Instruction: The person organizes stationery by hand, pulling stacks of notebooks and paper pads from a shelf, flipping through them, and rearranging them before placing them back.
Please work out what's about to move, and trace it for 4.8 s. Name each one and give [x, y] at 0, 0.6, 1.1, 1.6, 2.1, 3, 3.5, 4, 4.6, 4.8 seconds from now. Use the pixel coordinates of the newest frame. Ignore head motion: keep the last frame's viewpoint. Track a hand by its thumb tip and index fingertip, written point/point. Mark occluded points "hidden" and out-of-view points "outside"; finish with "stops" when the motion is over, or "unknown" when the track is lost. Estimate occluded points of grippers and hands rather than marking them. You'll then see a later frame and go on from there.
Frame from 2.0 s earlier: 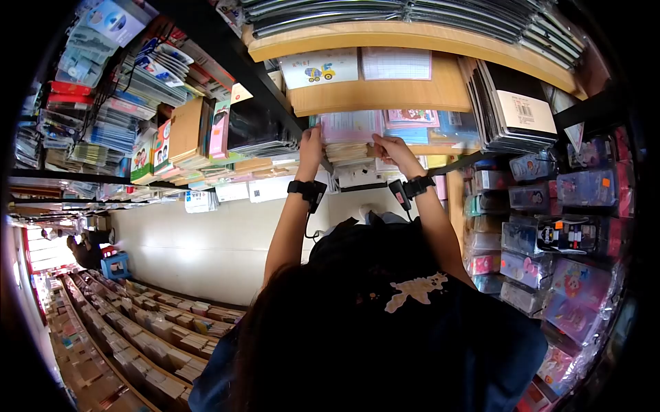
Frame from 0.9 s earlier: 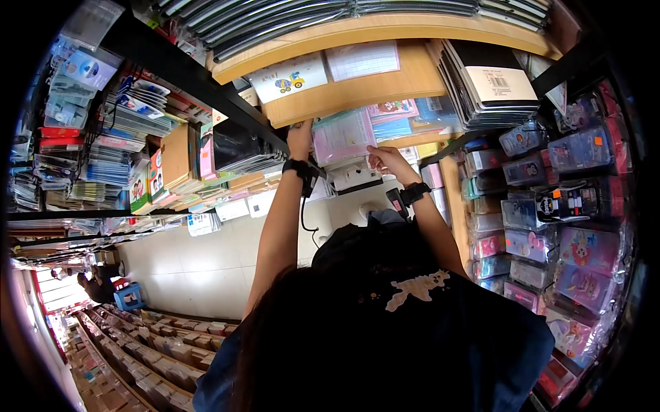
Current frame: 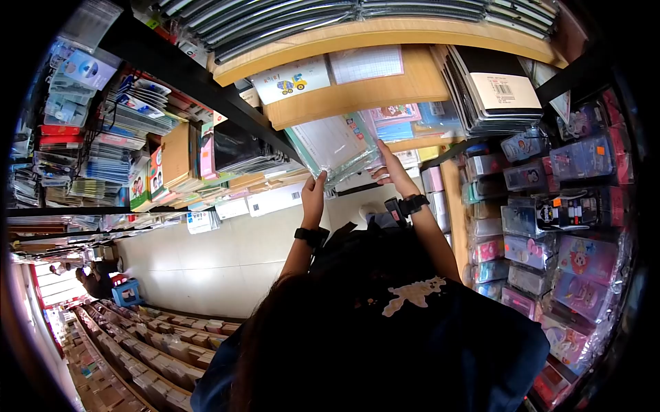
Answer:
stack of green-bordered paper pads: [332, 146] [332, 148] [338, 157] [332, 172] [335, 178] [328, 171] [365, 148] [381, 198] [388, 206] [389, 202]
left hand: [323, 170]/[326, 173] [321, 161]/[319, 158] [335, 183]/[336, 178] unknown
right hand: [381, 138]/[372, 152] [378, 151]/[373, 158] [372, 169]/[379, 165] [366, 191]/[378, 175] [359, 212]/[378, 196] [367, 210]/[379, 176] [399, 204]/[410, 171] [409, 204]/[410, 182] [414, 199]/[421, 191] [411, 197]/[420, 185]

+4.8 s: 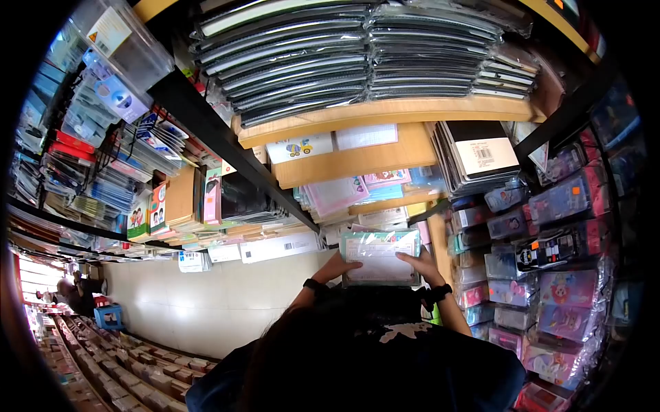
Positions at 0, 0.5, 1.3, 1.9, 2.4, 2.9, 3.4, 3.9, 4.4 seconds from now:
stack of green-bordered paper pads: [379, 256] [371, 233] [301, 262] [347, 174] [349, 155] [343, 153] [345, 154] [372, 204] [433, 241]
left hand: [361, 262]/[359, 245] [343, 241]/[329, 212] [295, 278]/[264, 273] [319, 210]/[295, 188] [327, 172]/[293, 138] [321, 165]/[293, 145] [323, 152]/[303, 141] [349, 216]/[329, 201] [425, 256]/[404, 233]
right hand: [400, 252]/[408, 241] [395, 234]/[408, 212] [321, 234]/[315, 216] [390, 180]/[399, 148] [389, 163]/[408, 133] [381, 146]/[398, 128] [377, 125]/[382, 123] [398, 159]/[402, 146] [420, 197]/[407, 209]

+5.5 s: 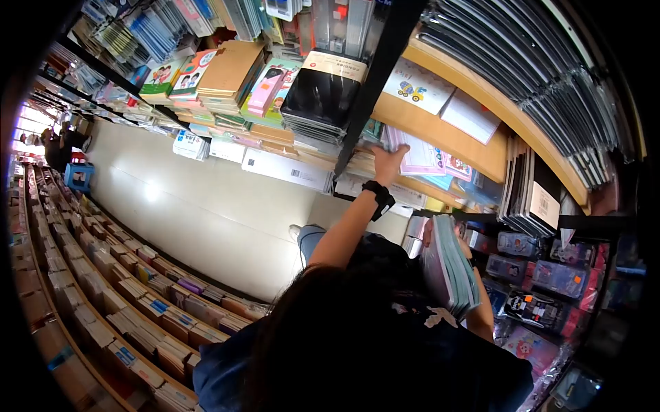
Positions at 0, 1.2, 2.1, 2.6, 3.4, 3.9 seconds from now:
stack of green-bordered paper pads: [452, 268] [452, 259] [421, 226] [412, 211] [437, 220] [353, 208]
stack of pink-bordered paper pads: [415, 157] [408, 194] [443, 151] [438, 148] [470, 156] [347, 126]
left hand: [406, 145]/[381, 143] [391, 184]/[389, 176] [397, 205]/[395, 185] [384, 199]/[379, 184] [415, 233]/[397, 185] [327, 226]/[313, 193]
right hand: [456, 228]/[425, 228] [448, 210]/[432, 207] [417, 200]/[421, 162] [447, 213]/[485, 172] [446, 235]/[451, 208] [383, 227]/[387, 175]

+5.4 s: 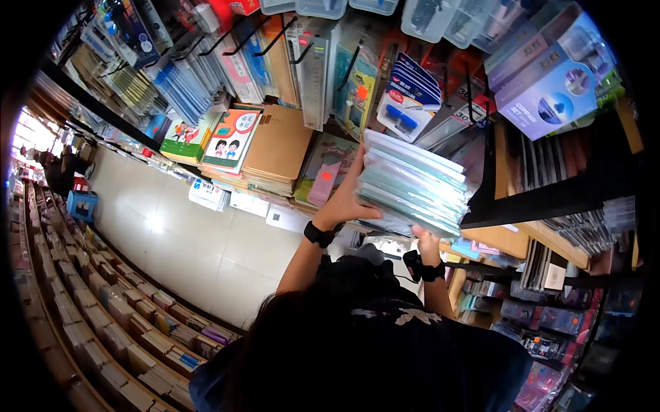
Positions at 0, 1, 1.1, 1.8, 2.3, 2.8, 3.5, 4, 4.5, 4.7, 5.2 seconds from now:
stack of green-bordered paper pads: [410, 201] [380, 235] [379, 237] [402, 233] [391, 240] [392, 249] [397, 213] [399, 208] [438, 243] [450, 244] [387, 220]
stack of pink-bordered paper pads: [415, 160] [329, 226] [332, 232] [373, 223] [370, 228] [373, 240] [360, 201] [366, 177] [346, 202] stops
pale blue paper pad: hidden hidden hidden hidden hidden hidden hidden hidden [380, 196] [360, 201] [282, 227]
left hand: [382, 214]/[361, 148] [335, 276]/[318, 225] [336, 299]/[332, 235] [374, 277]/[373, 228] [347, 267]/[350, 235] [357, 285]/[359, 246] [352, 221]/[351, 193] [351, 199]/[353, 185] [363, 203]/[353, 188] [327, 201]/[323, 191] [251, 230]/[247, 223]
right hand: [410, 225]/[414, 213] [404, 232]/[384, 222] [409, 230]/[386, 214] [421, 232]/[398, 211] [416, 234]/[394, 212] [415, 239]/[394, 215] [432, 210]/[415, 199] [428, 204]/[434, 195] [462, 250]/[475, 231] [468, 255]/[485, 236] [402, 235]/[426, 203]

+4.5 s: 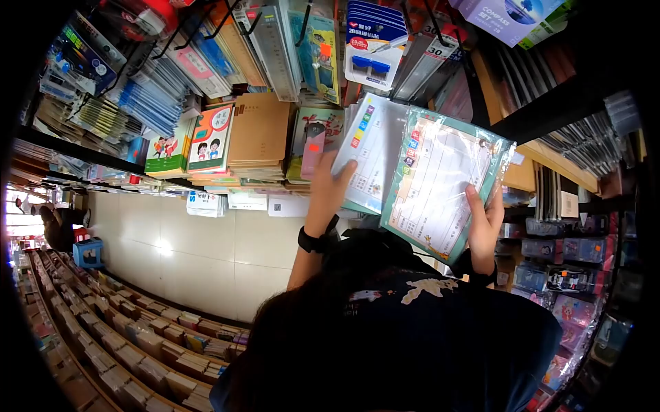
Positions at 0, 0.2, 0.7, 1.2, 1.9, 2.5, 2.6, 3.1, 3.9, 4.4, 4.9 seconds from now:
stack of green-bordered paper pads: [443, 185] [456, 184] [384, 171] [384, 159] [381, 161] [383, 154] [385, 148] [428, 128] [369, 167] [396, 178] [385, 162]
pale blue paper pad: [371, 152] [352, 161] [278, 205] [277, 202] [278, 206] [281, 209] [284, 207] [376, 163] [386, 148] stops
left hand: [356, 163]/[342, 151] [318, 170]/[312, 162] [247, 219]/[241, 213] [245, 218]/[241, 213] [246, 222]/[242, 217] [250, 225]/[245, 219] [251, 225]/[247, 219] [346, 176]/[339, 166] [353, 195]/[345, 180] [367, 239]/[357, 204] [365, 198]/[339, 173]
right hand: [471, 186]/[480, 165] [479, 191]/[490, 168] [404, 185]/[420, 144] [387, 206]/[384, 170] [388, 203]/[388, 173] [398, 205]/[380, 161] [401, 193]/[388, 149] [437, 151]/[443, 115] [363, 232]/[360, 188] [427, 147]/[418, 110] [436, 137]/[433, 107]

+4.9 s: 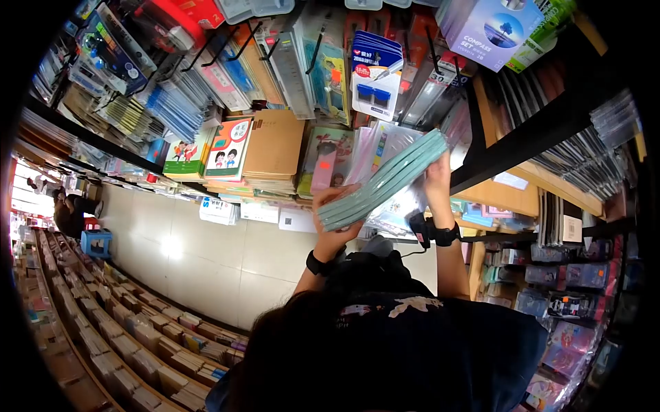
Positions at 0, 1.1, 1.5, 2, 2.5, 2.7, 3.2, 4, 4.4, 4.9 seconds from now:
stack of green-bordered paper pads: [384, 181] [449, 270] [461, 229] [448, 204] [441, 199] [440, 199] [446, 200] [450, 202] [457, 204] [451, 204]
left hand: [363, 214]/[341, 189] [432, 273]/[426, 261] [446, 229]/[444, 220] [446, 202]/[432, 196] [436, 179]/[426, 176] [423, 182]/[414, 183] [429, 181]/[420, 180] [444, 183]/[427, 179] [452, 185]/[429, 178] [448, 179]/[434, 172]
right hand: [433, 159]/[434, 131] [474, 246]/[471, 229] [503, 211]/[495, 207] [470, 195]/[464, 188] [461, 178]/[462, 171] [461, 180]/[462, 172] [471, 182]/[468, 175] [470, 187]/[469, 180] [475, 198]/[478, 191] [466, 199]/[471, 191]

